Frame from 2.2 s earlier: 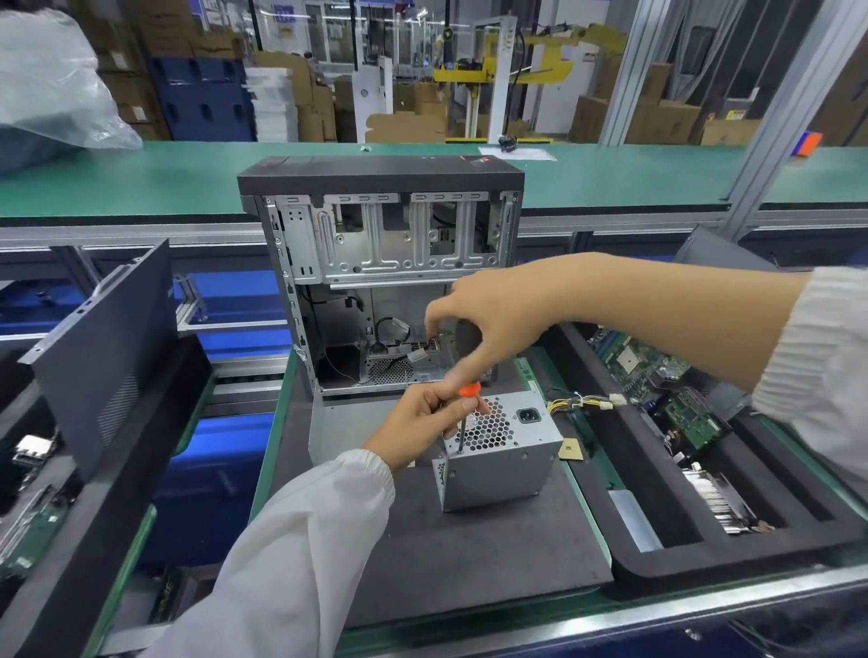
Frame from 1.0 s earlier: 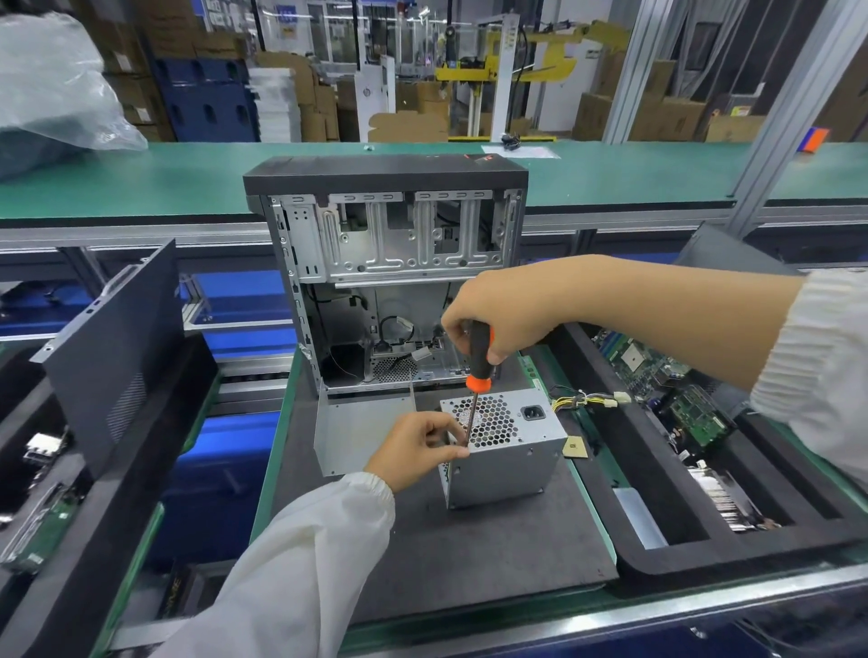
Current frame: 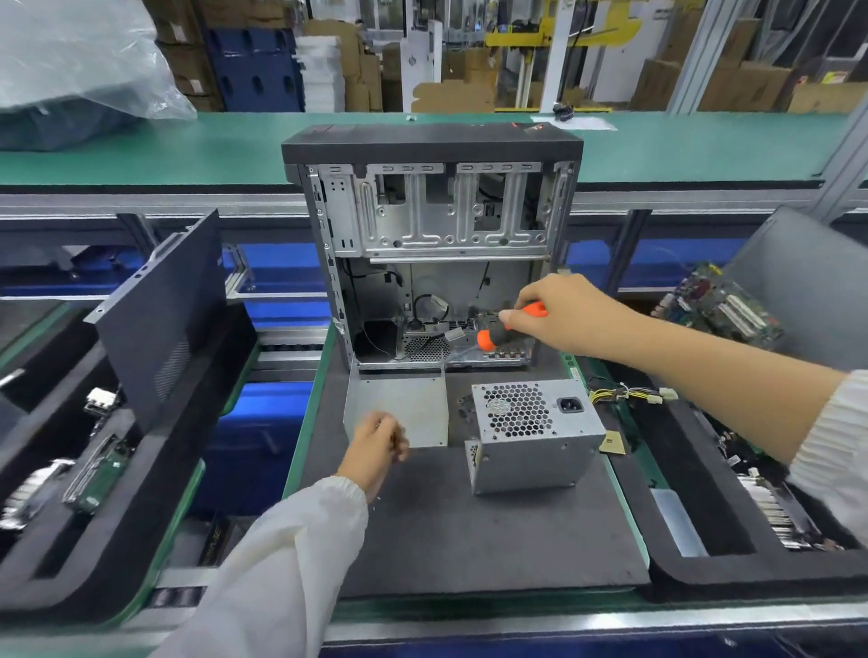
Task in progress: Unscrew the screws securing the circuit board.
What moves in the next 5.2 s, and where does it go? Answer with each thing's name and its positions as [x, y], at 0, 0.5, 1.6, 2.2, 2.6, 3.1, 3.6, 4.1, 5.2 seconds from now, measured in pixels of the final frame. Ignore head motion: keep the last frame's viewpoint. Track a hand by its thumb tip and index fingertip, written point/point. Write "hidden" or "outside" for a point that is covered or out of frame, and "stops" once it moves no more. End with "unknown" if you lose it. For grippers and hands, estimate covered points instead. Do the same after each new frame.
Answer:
orange and black screwdriver: [491, 338] [473, 373] [626, 334] [615, 339] [615, 339] [615, 339] [577, 332] stops
left hand: [390, 430]/[394, 430] [373, 462]/[391, 471] [579, 444]/[550, 371] [580, 445]/[551, 373] [580, 445]/[549, 372] [577, 446]/[547, 373] [576, 430]/[554, 375] [560, 369]/[579, 367] [563, 369]/[578, 367]
right hand: [499, 312]/[521, 327] [493, 357]/[492, 372] [646, 274]/[660, 288] [622, 287]/[636, 293] [624, 285]/[641, 291] [620, 286]/[642, 294] [550, 303]/[574, 280] [555, 288]/[599, 287] [539, 277]/[595, 281]

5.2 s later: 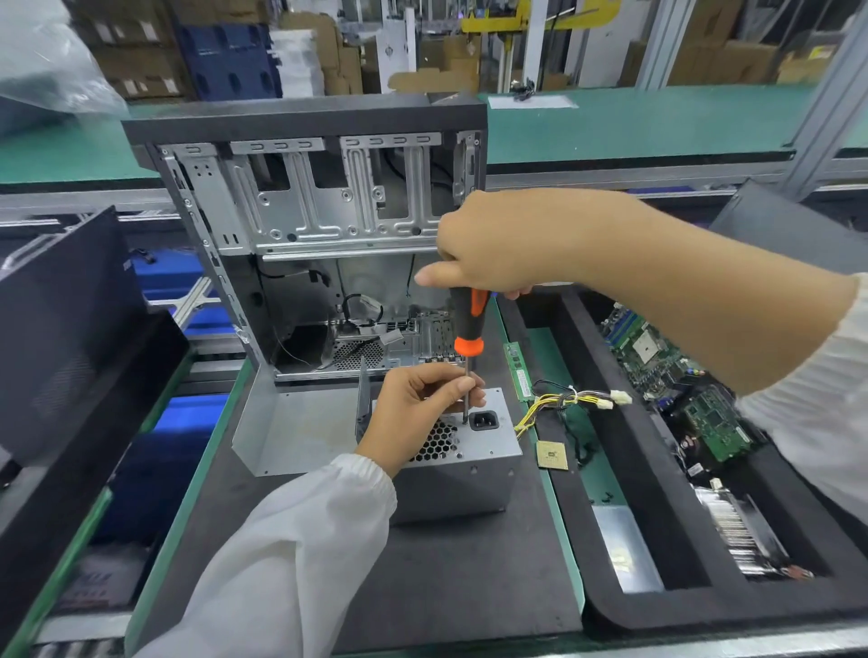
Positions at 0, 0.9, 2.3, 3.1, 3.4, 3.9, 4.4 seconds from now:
left hand: [468, 379]/[482, 377] [472, 370]/[493, 362] [471, 380]/[491, 381] stops
right hand: [412, 270]/[480, 272] [460, 305]/[450, 297] [454, 316]/[443, 280] [421, 322]/[448, 285] [449, 318]/[419, 297] [414, 302]/[465, 276] [451, 298]/[446, 293]

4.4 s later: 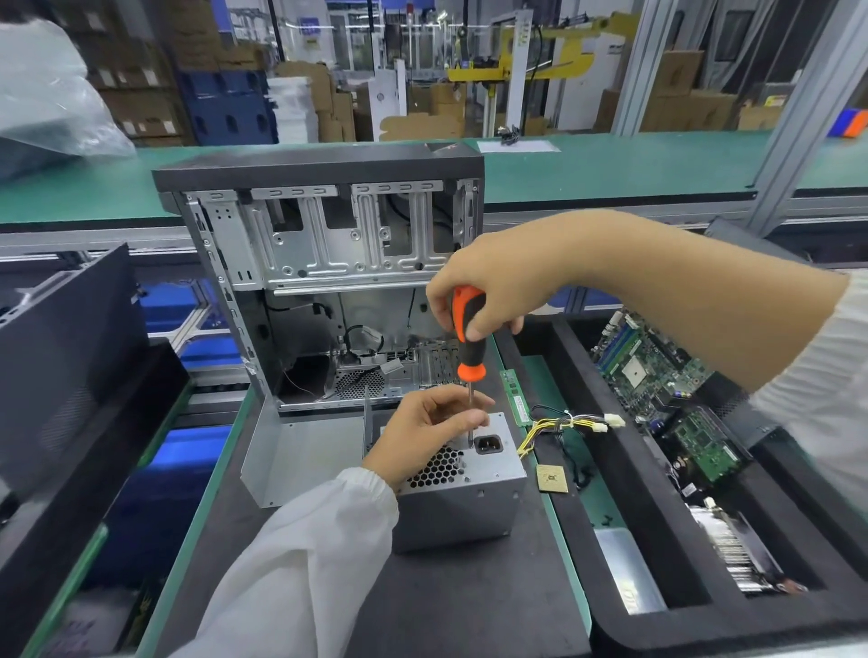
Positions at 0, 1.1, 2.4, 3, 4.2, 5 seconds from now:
orange and black screwdriver: [472, 362] [539, 346] [530, 359] [529, 358] [520, 363] [526, 355]
left hand: [483, 411]/[495, 402] [458, 406]/[482, 402] [517, 412]/[528, 410] [514, 411]/[524, 413] [515, 408]/[530, 407] [528, 399]/[527, 406]
right hand: [459, 329]/[454, 324] [536, 312]/[523, 308] [525, 329]/[514, 324] [523, 328]/[512, 323] [487, 294]/[525, 298] [477, 304]/[551, 281]

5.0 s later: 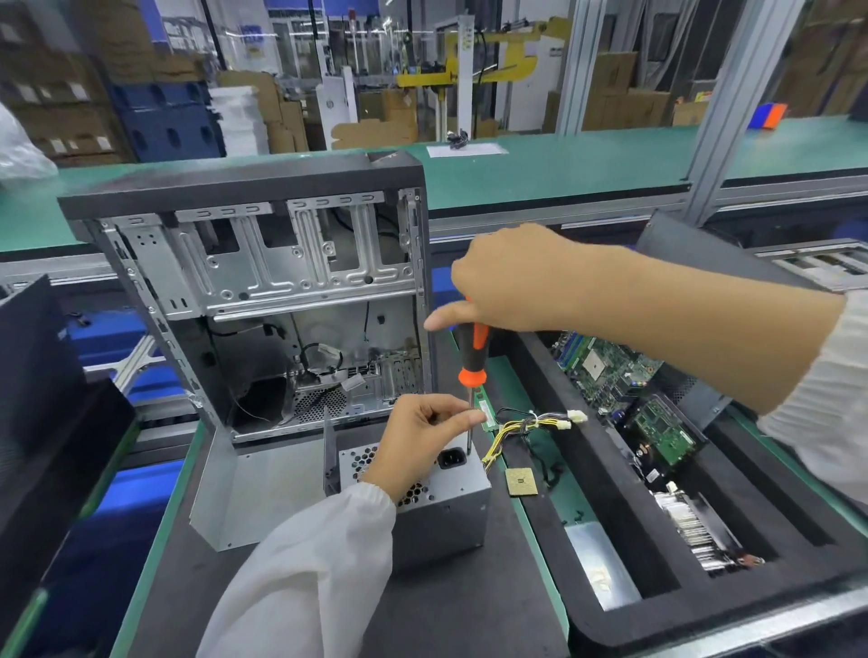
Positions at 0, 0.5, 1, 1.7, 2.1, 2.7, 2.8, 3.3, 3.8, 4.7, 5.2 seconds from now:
left hand: [484, 409]/[484, 416] [482, 407]/[489, 416] [483, 413]/[480, 419] [487, 416]/[464, 417] [483, 407]/[497, 417] [480, 406]/[491, 428] stops
right hand: [420, 320]/[492, 291] [421, 331]/[498, 311] [425, 317]/[497, 312] [480, 361]/[434, 340] [473, 341]/[442, 336] [418, 344]/[472, 314] [424, 317]/[469, 311] [428, 324]/[466, 318] [474, 344]/[440, 329] [433, 357]/[424, 321] [424, 361]/[449, 321]

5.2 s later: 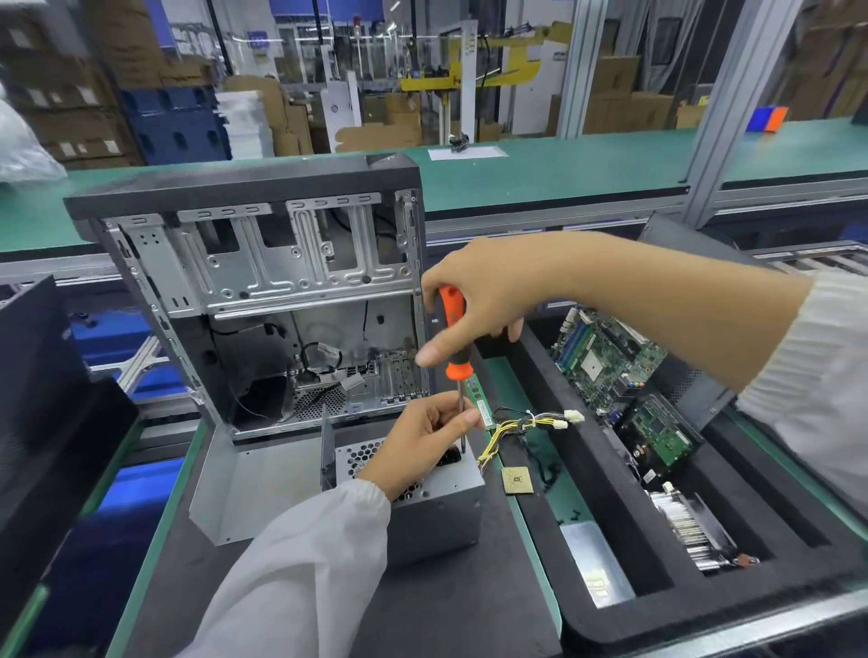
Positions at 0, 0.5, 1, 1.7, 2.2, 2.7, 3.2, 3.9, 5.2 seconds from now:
orange and black screwdriver: [458, 362] [463, 346] [442, 309] [343, 418] [360, 422] [363, 418] [457, 394] [489, 413] [475, 488]
gray metal power supply: [422, 495] [422, 495] [422, 495] [422, 495] [422, 495] [422, 495] [424, 492] [418, 465] [424, 513]
black cooling fan: hidden hidden hidden hidden hidden hidden hidden [389, 477] [384, 544]
left hand: [475, 407]/[481, 428] [427, 377]/[454, 400] [399, 381]/[405, 416] [188, 577]/[209, 558] [162, 561]/[238, 548] [179, 560]/[242, 549] [359, 453]/[372, 479] [374, 465]/[372, 436] [394, 505]/[384, 524]
right hand: [416, 357]/[442, 318] [450, 302]/[439, 295] [441, 260]/[442, 254] [366, 431]/[360, 415] [368, 447]/[371, 440] [368, 445]/[371, 437] [449, 411]/[475, 411] [451, 438]/[455, 434] [462, 516]/[459, 509]

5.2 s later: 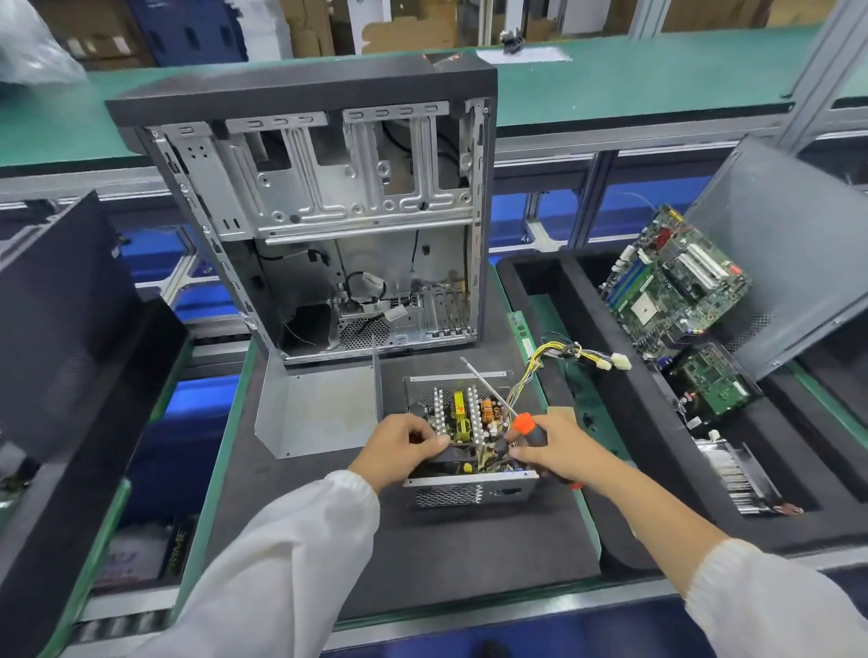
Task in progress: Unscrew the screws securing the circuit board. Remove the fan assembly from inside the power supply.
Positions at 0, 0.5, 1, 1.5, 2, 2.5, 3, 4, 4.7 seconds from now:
orange and black screwdriver: [525, 425] [533, 438] [525, 449] [518, 452] [516, 460] [515, 452] [517, 450] [523, 445] [547, 408]
black cooling fan: [437, 469] [433, 464] [445, 460] [435, 450] [425, 439] [416, 442] [445, 427] [475, 420] [480, 424]
left hand: [448, 436]/[438, 453] [418, 421]/[418, 448] [442, 423]/[424, 445] [450, 462]/[431, 440] [430, 452]/[425, 433] [408, 448]/[402, 436] [438, 403]/[442, 391] [451, 388]/[446, 396] [458, 388]/[450, 404]
right hand: [511, 450]/[508, 443] [524, 469]/[523, 463] [513, 465]/[526, 461] [514, 474]/[516, 467] [523, 483]/[517, 472] [519, 473]/[512, 463] [508, 472]/[517, 467] [512, 466]/[524, 467] [523, 427]/[536, 429]

